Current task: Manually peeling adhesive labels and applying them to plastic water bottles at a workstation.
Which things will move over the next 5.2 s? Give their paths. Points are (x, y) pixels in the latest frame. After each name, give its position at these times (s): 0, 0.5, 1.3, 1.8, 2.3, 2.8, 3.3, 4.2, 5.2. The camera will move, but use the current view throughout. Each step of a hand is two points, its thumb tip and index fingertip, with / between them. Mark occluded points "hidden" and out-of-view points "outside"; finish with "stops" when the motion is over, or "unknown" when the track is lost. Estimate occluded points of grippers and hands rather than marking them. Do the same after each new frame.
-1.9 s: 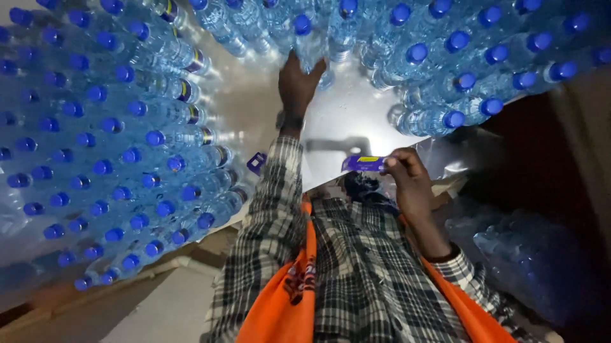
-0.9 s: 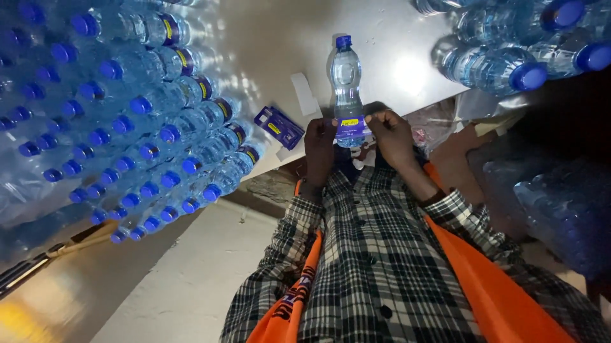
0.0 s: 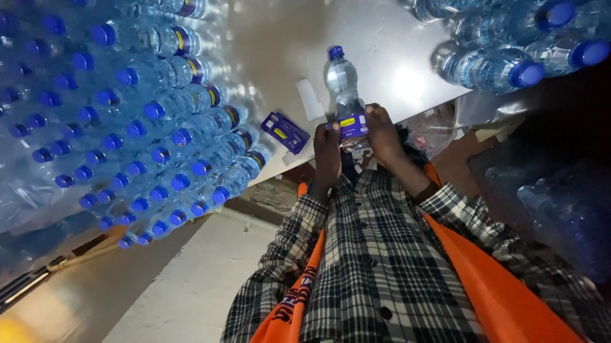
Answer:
clear water bottle with blue cap: (346, 98) (340, 118) (332, 109) (355, 102) (272, 1) stops
purple and yellow label: (352, 127) (355, 135) (358, 150) hidden hidden hidden hidden hidden hidden
purple and yellow label: hidden hidden hidden hidden hidden (337, 125) (355, 121) (362, 139) (395, 154)
left hand: (336, 122)/(338, 128) (330, 105)/(342, 100) (367, 105)/(328, 93) (370, 131)/(335, 94) (328, 186)/(324, 167) (342, 174)/(338, 155) (323, 141)/(329, 129) (368, 153)/(357, 140) (398, 151)/(403, 143)
right hand: (368, 108)/(364, 110) (369, 118)/(356, 128) (335, 166)/(343, 145) (345, 108)/(361, 79) (284, 14)/outside (339, 115)/(342, 112) (354, 117)/(353, 122) (364, 142)/(363, 142) (414, 151)/(411, 146)

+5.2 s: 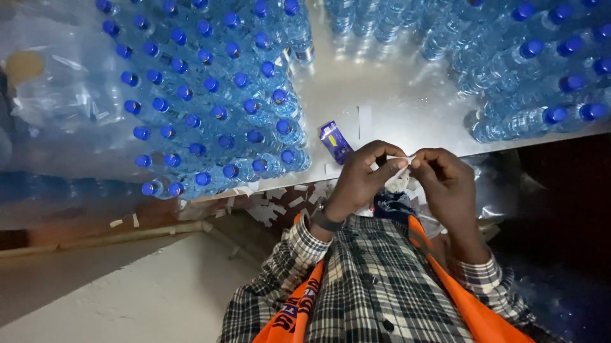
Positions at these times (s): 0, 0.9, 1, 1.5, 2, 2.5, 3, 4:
clear water bottle with blue cap: hidden hidden hidden (445, 41) (383, 107) (363, 114) (364, 118) (352, 142)
purple and yellow label: (399, 162) (368, 123) (382, 131) (485, 177) (401, 172) (366, 151) (364, 148) (360, 158)
left hand: (402, 156)/(407, 150) (365, 152)/(357, 143) (383, 160)/(376, 149) (437, 81)/(419, 56) (401, 103)/(381, 101) (356, 142)/(344, 141) (353, 139)/(347, 144) (336, 128)/(352, 128)
right hand: (415, 160)/(413, 157) (395, 176)/(389, 170) (413, 168)/(402, 157) (496, 186)/(505, 180) (427, 168)/(429, 170) (379, 145)/(384, 143) (379, 140)/(384, 143) (375, 147)/(367, 146)

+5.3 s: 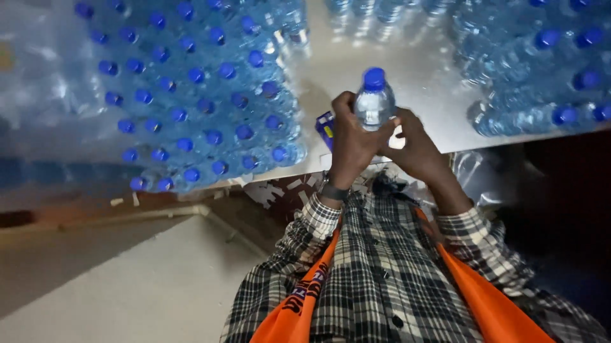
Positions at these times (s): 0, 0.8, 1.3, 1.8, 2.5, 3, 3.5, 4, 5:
clear water bottle with blue cap: (374, 107) (305, 28) stops
purple and yellow label: hidden hidden (354, 121) (372, 123) (384, 139) (393, 135) (393, 144) (424, 160) (434, 155)
left hand: (399, 119)/(356, 96) (395, 184)/(392, 163) (359, 172)/(355, 155) (344, 132)/(349, 120) (388, 140)/(388, 127) (391, 144)/(382, 139) (386, 132)/(385, 132) (427, 156)/(432, 146) (435, 152)/(446, 147)
right hand: (365, 145)/(384, 108) (442, 80)/(457, 78) (360, 115)/(360, 114) (379, 118)/(376, 119) (393, 140)/(391, 140) (393, 146)/(389, 146) (436, 143)/(437, 145) (437, 162)/(435, 159) (454, 156)/(455, 145)

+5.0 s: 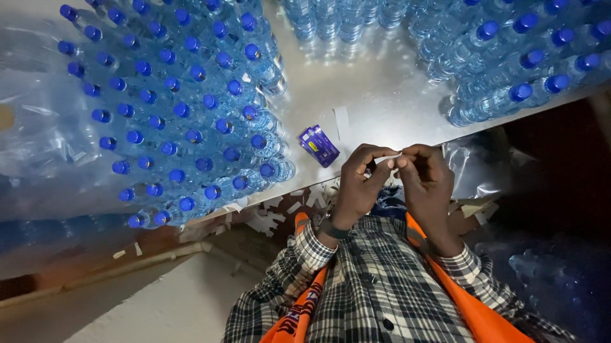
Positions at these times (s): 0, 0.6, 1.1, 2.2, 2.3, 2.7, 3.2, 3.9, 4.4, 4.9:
clear water bottle with blue cap: hidden hidden hidden (336, 128) (336, 128) (335, 131) (336, 133) (332, 133) (337, 150) (330, 133)
purple and yellow label: (388, 158) (352, 130) (451, 156) (349, 156) (347, 160) (345, 160) (344, 161) (341, 154) (346, 171) (353, 165)
left hand: (387, 155)/(395, 149) (363, 139)/(360, 134) (418, 154)/(403, 125) (335, 155)/(329, 152) (334, 156)/(329, 159) (326, 156)/(324, 163) (327, 155)/(325, 160) (323, 155)/(323, 159) (333, 133)/(340, 134) (344, 122)/(317, 114)
right hand: (406, 157)/(405, 148) (404, 175)/(403, 166) (457, 164)/(465, 159) (362, 150)/(367, 145) (361, 152)/(366, 150) (357, 148)/(360, 151) (358, 149)/(363, 154) (353, 138)/(351, 139) (359, 156)/(344, 164) (325, 176)/(339, 141)

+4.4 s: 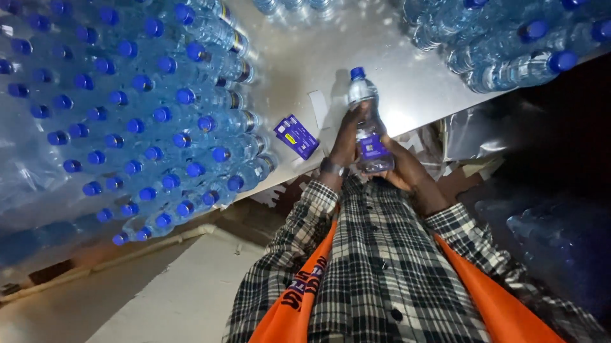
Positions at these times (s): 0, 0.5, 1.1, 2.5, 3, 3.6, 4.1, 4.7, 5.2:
clear water bottle with blue cap: (368, 122) (369, 103) (349, 101) (312, 38) stops
purple and yellow label: (372, 147) (387, 145) (370, 124) hidden hidden hidden hidden hidden hidden
purple and yellow label: hidden hidden hidden (356, 104) (350, 110) (365, 141) (370, 131) (371, 133) (380, 123)
left hand: (367, 102)/(373, 103) (388, 94)/(355, 78) (369, 84)/(325, 82) (356, 155)/(353, 143) (342, 125)/(345, 113) (358, 119)/(352, 116) (358, 123)/(358, 120) (380, 135)/(375, 122) (369, 128)/(372, 129)
right hand: (390, 132)/(370, 138) (354, 153)/(374, 113) (367, 173)/(374, 132) (362, 99)/(362, 96) (371, 107)/(363, 103) (377, 126)/(375, 128) (375, 131)/(373, 132) (381, 130)/(378, 133) (388, 127)/(387, 133)

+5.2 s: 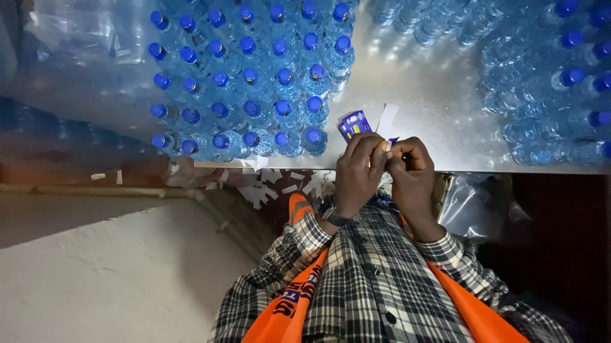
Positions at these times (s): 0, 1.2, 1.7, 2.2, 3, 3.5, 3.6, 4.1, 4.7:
purple and yellow label: (390, 144) (451, 150) (412, 171) (413, 176) (412, 173) (412, 166) (400, 155) (408, 174) (393, 164)
left hand: (383, 144)/(384, 146) (383, 189)/(372, 188) (413, 154)/(416, 154) (412, 168)/(412, 172) (409, 163)/(413, 168) (406, 163)/(411, 160) (405, 163)/(408, 164) (407, 170)/(407, 172) (372, 149)/(376, 151)
right hand: (395, 149)/(393, 155) (477, 146)/(481, 146) (427, 165)/(429, 157) (429, 164)/(420, 166) (430, 162)/(421, 160) (412, 174)/(419, 162) (417, 172)/(420, 163) (407, 179)/(413, 168) (464, 161)/(459, 167)

